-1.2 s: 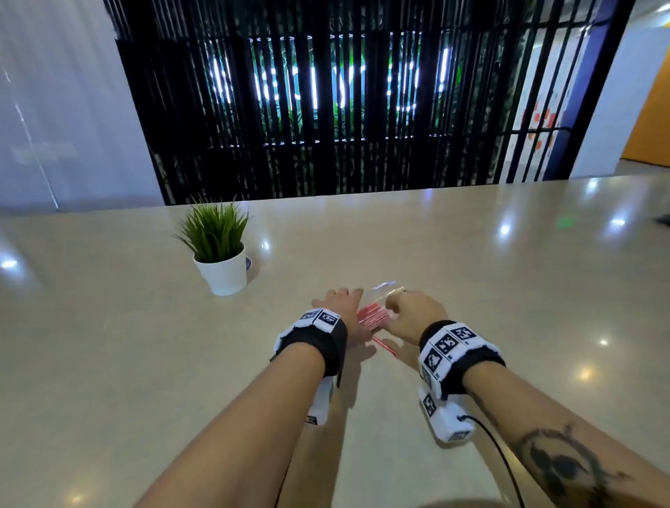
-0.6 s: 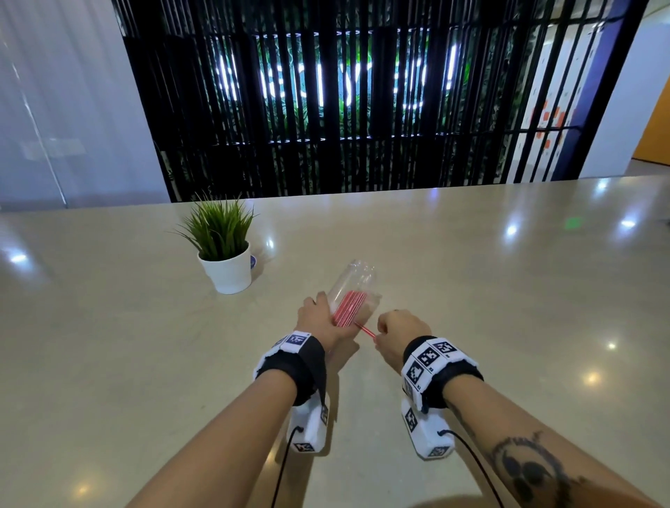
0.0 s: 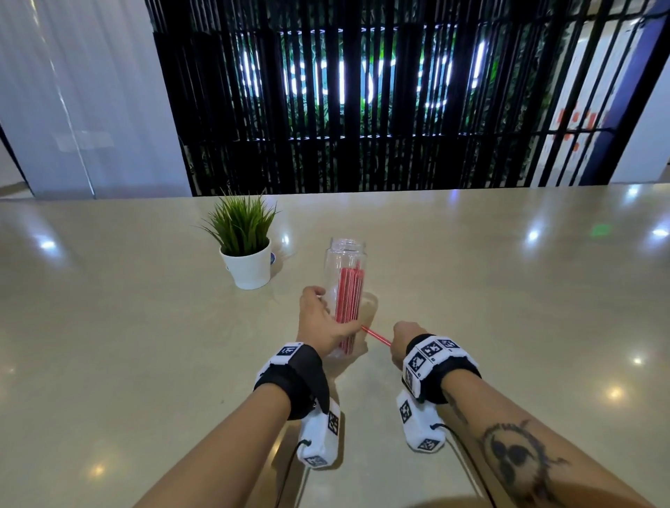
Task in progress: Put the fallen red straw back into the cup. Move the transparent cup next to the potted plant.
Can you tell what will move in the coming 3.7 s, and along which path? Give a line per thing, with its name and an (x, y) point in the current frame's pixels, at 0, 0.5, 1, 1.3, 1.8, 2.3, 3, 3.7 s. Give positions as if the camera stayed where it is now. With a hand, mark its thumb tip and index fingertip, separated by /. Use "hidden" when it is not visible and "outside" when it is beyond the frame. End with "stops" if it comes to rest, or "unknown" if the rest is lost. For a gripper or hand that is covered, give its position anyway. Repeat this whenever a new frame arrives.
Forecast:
transparent cup with red straws: (344, 294) (353, 286) (354, 281) (355, 276) (347, 269) (278, 277) (184, 252) (189, 263)
red straw: (383, 340) (400, 193) (359, 223) hidden hidden hidden hidden hidden
left hand: (363, 321)/(327, 291) (370, 313)/(333, 284) (374, 310)/(335, 281) (376, 304)/(335, 278) (364, 294)/(326, 267) (285, 301)/(266, 270) (190, 277)/(172, 251) (194, 286)/(178, 262)
right hand: (401, 345)/(402, 347) (404, 206)/(396, 202) (367, 217)/(361, 228) (376, 209)/(371, 217) (347, 279)/(361, 266) (273, 287)/(293, 268) (184, 278)/(192, 247) (192, 295)/(199, 259)

